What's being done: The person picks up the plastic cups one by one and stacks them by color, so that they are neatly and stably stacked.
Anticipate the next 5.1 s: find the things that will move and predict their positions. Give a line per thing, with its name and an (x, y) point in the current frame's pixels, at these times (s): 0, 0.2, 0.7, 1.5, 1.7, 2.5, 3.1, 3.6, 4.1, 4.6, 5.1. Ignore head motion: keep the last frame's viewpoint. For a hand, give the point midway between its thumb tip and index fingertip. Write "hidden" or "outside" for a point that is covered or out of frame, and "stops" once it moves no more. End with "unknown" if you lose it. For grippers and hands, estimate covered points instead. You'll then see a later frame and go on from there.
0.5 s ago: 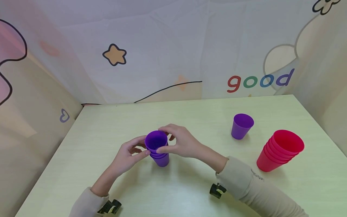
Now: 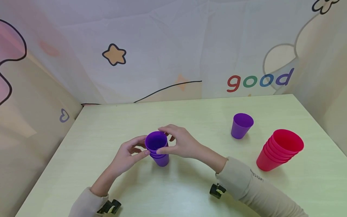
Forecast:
purple plastic cup: (241, 125) (241, 125) (241, 125) (241, 125) (241, 125) (242, 124) (243, 125) (240, 123) (235, 120) (232, 118) (229, 118)
right hand: (161, 138) (165, 137) (188, 127) (220, 114) (227, 112) (243, 115) (242, 118) (239, 116) (235, 113) (232, 111) (227, 110)

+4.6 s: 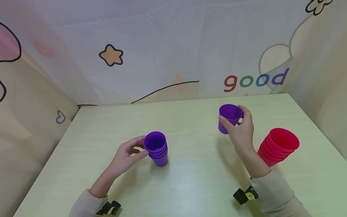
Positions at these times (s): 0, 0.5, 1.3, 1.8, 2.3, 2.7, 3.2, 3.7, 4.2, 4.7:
purple plastic cup: (229, 118) (226, 118) (214, 119) (205, 119) (196, 120) (187, 120) (175, 119) (165, 121) (156, 125) (155, 131)
right hand: (229, 110) (224, 110) (213, 113) (204, 113) (195, 114) (187, 114) (176, 112) (167, 114) (157, 119) (156, 126)

